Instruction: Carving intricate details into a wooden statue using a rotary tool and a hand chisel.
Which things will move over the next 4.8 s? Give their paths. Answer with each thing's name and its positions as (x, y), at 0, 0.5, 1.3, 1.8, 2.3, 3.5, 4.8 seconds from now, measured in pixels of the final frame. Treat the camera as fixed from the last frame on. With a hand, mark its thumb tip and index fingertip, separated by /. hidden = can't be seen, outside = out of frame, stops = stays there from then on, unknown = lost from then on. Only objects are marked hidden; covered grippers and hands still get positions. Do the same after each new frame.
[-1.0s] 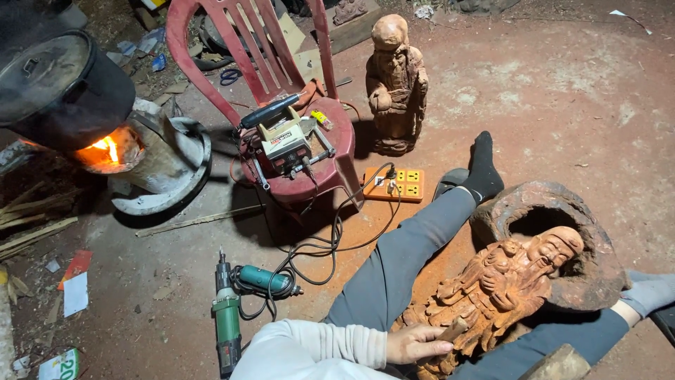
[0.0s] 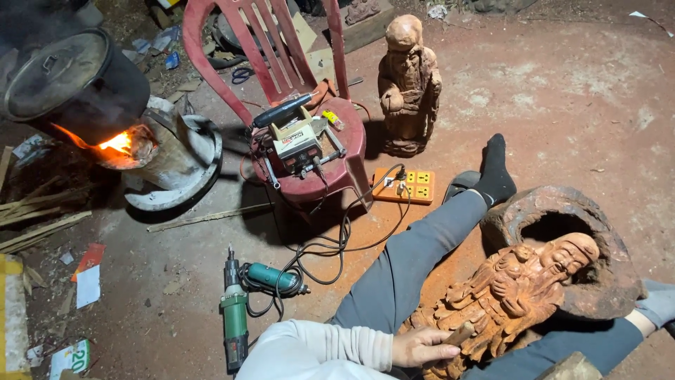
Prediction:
wooden-handled hand chisel: (458, 337) (462, 335) (491, 361) outside (531, 364) (527, 360) (522, 352)
left hand: (453, 350)/(448, 361) (457, 349)/(453, 358) (502, 379)/(520, 358) outside outside outside outside

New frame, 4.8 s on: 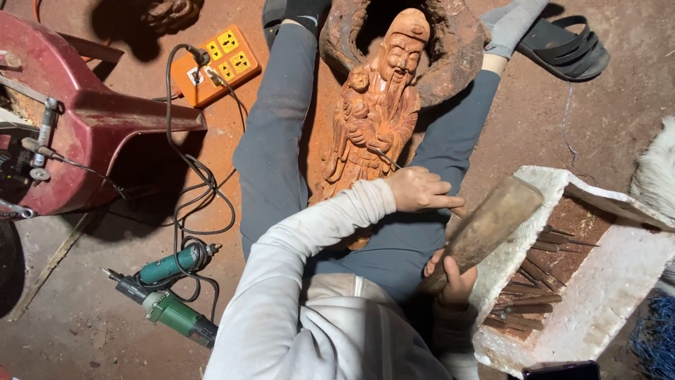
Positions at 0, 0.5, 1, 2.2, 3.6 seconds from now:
wooden-handled hand chisel: (422, 185) (425, 189) (423, 198) (410, 194) (423, 192)
wooden club mallet: (482, 234) (476, 243) (487, 250) (459, 269) (473, 258)
left hand: (449, 198)/(465, 200) (445, 201)/(463, 202) (452, 221)/(458, 213) (436, 224)/(444, 218) (446, 212)/(458, 208)
right hand: (454, 257)/(443, 251) (442, 268)/(433, 268) (450, 278)/(446, 265) (433, 279)/(448, 259) (446, 272)/(446, 264)

